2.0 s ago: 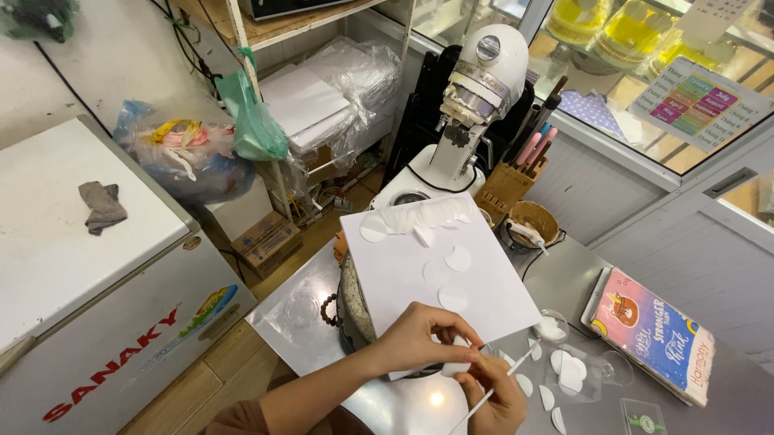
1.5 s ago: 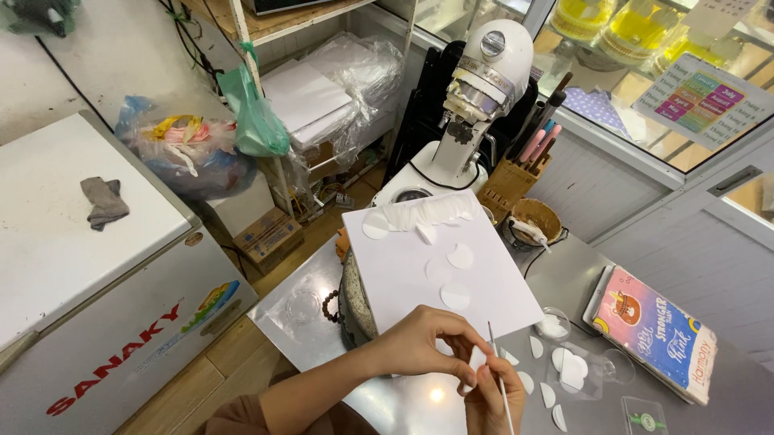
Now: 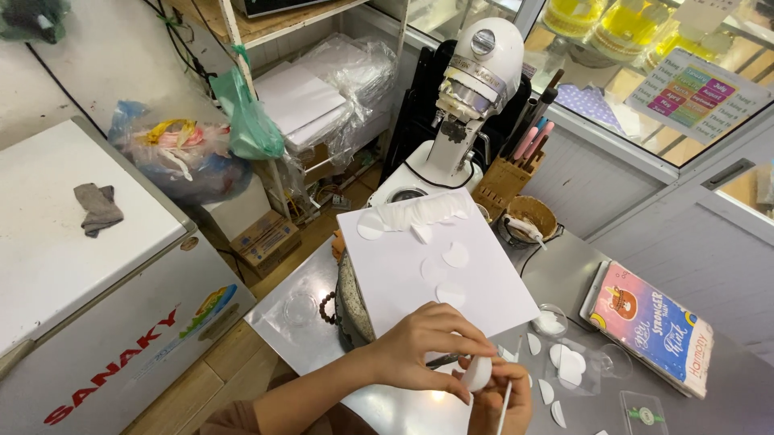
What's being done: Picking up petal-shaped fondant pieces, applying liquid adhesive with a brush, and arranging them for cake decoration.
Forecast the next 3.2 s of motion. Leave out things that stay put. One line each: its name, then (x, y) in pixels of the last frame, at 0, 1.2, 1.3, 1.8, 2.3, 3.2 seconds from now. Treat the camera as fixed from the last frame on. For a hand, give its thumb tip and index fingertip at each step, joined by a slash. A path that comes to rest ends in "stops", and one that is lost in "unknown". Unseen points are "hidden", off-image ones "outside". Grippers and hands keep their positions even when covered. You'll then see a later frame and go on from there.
thin white brush: (504, 405) (505, 387) (506, 387) (497, 393) (508, 389) (501, 411)
layered white fondant petals: (478, 372) (475, 384) (477, 385) (464, 380) (484, 388) (475, 386)
left hand: (466, 403)/(489, 355) (459, 391)/(483, 370) (453, 382)/(483, 369) (470, 363)/(483, 356) (466, 412)/(495, 372) (474, 406)/(503, 372)
right hand: (490, 386)/(493, 371) (490, 400)/(484, 392) (499, 405)/(487, 392) (471, 398)/(475, 388) (508, 406)/(491, 391) (493, 401)/(486, 389)

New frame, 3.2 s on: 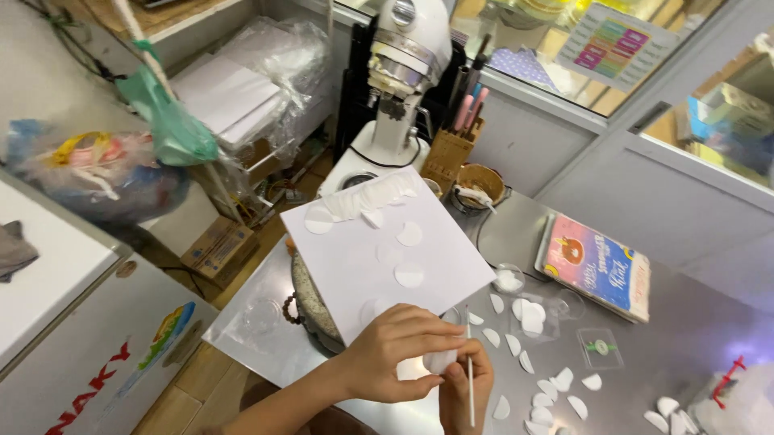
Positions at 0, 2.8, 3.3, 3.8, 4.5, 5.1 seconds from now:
thin white brush: (470, 375) hidden hidden hidden (494, 374) (466, 312)
layered white fondant petals: (440, 358) hidden hidden hidden (456, 343) (435, 288)
white fondant petal: (318, 219) (314, 233) (306, 235) (380, 332) (365, 295) (375, 311)
left hand: (438, 379)/(460, 341) (327, 233)/(315, 233) (326, 239)/(315, 239) (386, 317)/(385, 308) (375, 288)/(370, 282) (387, 293)/(383, 286)

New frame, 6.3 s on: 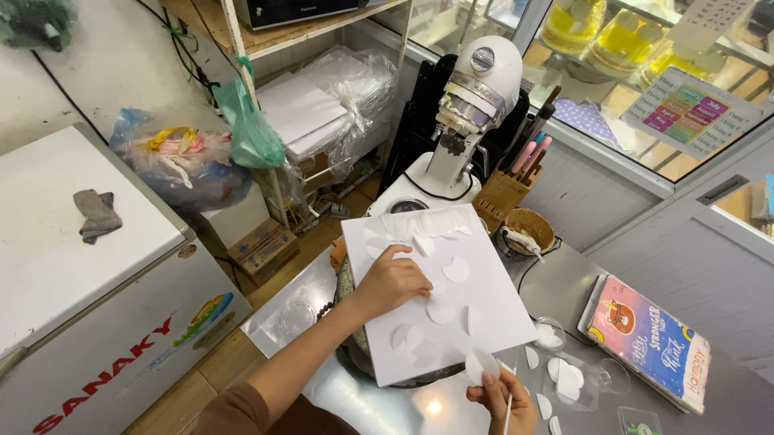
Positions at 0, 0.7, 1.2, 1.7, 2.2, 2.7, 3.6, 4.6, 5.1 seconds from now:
thin white brush: (509, 405) (530, 410) (510, 402) (511, 416) (538, 418) (543, 429) (534, 375) (502, 433) outside
layered white fondant petals: (481, 366) (502, 374) (484, 368) (486, 387) (496, 399) (489, 398) (444, 346) (490, 398) (489, 403)
white fondant petal: (440, 307) (458, 341) (473, 369) hidden hidden hidden hidden hidden hidden
left hand: (430, 298)/(426, 292) (458, 332)/(461, 320) (470, 355)/(485, 345) (474, 366)/(494, 361) (465, 428)/(490, 407) (468, 422)/(485, 392) (427, 338)/(444, 332) (469, 379)/(493, 384) (472, 387)/(495, 388)
right hand: (487, 375)/(486, 369) (509, 382)/(507, 377) (490, 373)/(488, 367) (522, 394)/(501, 391) (501, 409)/(510, 399) (472, 434)/(500, 409) (523, 363)/(523, 369) outside outside

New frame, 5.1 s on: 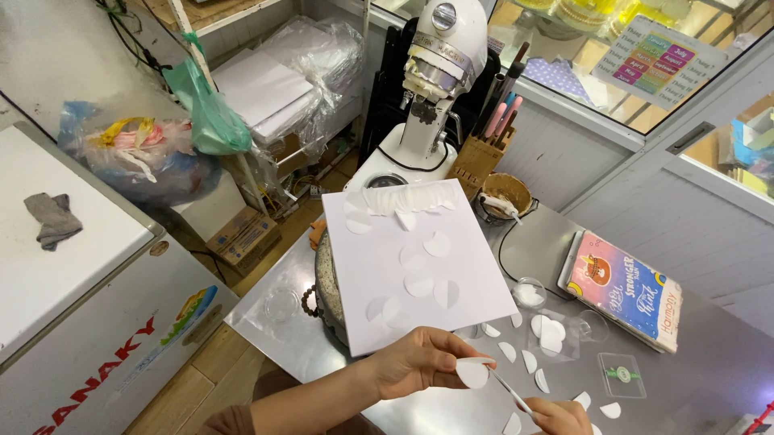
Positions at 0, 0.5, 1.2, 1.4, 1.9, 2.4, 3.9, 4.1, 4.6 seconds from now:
thin white brush: (515, 396) (494, 397) outside outside (570, 432) outside outside outside (531, 414)
layered white fondant petals: (473, 372) (477, 374) (458, 367) (460, 367) (465, 369) (481, 393) (482, 390) (480, 387) (467, 384)
white fondant petal: hidden hidden (515, 429) (511, 427) (548, 399) (489, 403) hidden hidden hidden
left hand: (454, 360)/(477, 357) (460, 372)/(478, 357) (445, 364)/(463, 350) (446, 363)/(462, 350) (451, 366)/(466, 353) (462, 390)/(482, 370) (468, 384)/(475, 377) stops
right hand: (530, 417)/(524, 404) (509, 417)/(512, 415) (567, 430)/(564, 426) (504, 430)/outside (536, 409)/(552, 398) (495, 416)/(500, 415) (489, 415)/(495, 393) (478, 405)/(486, 394) (455, 412)/(480, 382)

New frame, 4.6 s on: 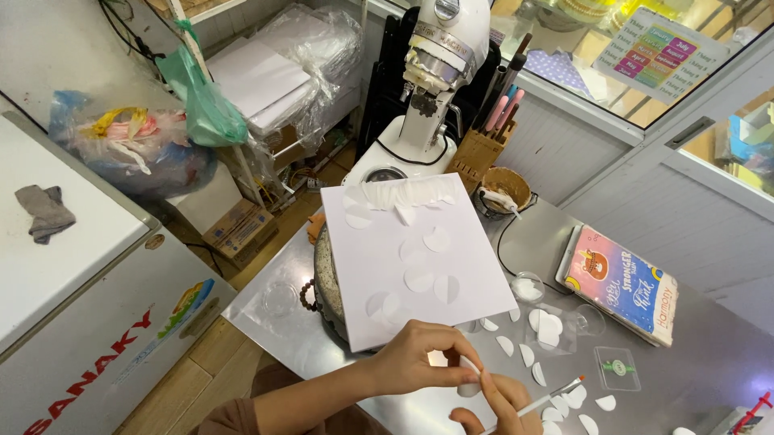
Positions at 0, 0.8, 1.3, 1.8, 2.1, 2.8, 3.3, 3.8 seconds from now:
thin white brush: (532, 406) (557, 373) (483, 326) (491, 352) (497, 373) (508, 378) (540, 357) (534, 366)
layered white fondant petals: (469, 377) (453, 365) (448, 341) (457, 342) (459, 353) (458, 352) (496, 384) (496, 370)
left hand: (472, 378)/(475, 364) (450, 363)/(461, 350) (441, 335)/(440, 329) (450, 330)/(451, 329) (450, 338)/(452, 337) (448, 338)/(452, 339) (459, 344)/(463, 340) (436, 287)/(446, 285)
right hand: (456, 404)/(481, 374) (540, 361)/(525, 339) (482, 317)/(482, 321) unknown

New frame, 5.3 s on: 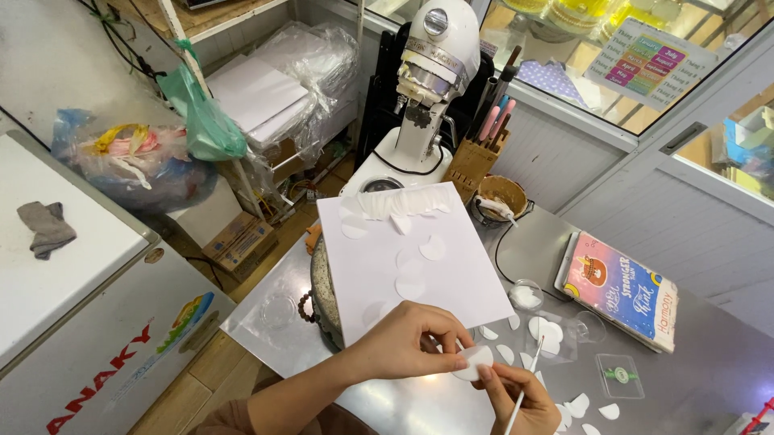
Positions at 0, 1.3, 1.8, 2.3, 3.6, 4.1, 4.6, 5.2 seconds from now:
thin white brush: (525, 387) (535, 390) (534, 390) (545, 396) (517, 386) (506, 387) (515, 387) (515, 391)
layered white fondant petals: (474, 361) (479, 364) (479, 364) (489, 363) (480, 367) (471, 382) (473, 366) (483, 386)
left hand: (462, 365)/(437, 363) (468, 359)/(463, 359) (469, 364)/(476, 352) (475, 380)/(469, 363) (473, 376)/(483, 347) (471, 372)/(474, 361) (472, 380)/(479, 351) (462, 413)/(487, 368)
right hand: (484, 370)/(490, 368) (488, 374)/(496, 370) (487, 374)/(497, 370) (493, 376)/(504, 373) (489, 373)/(493, 367) (482, 381)/(483, 375) (480, 376)/(487, 371) (506, 396)/(497, 361)

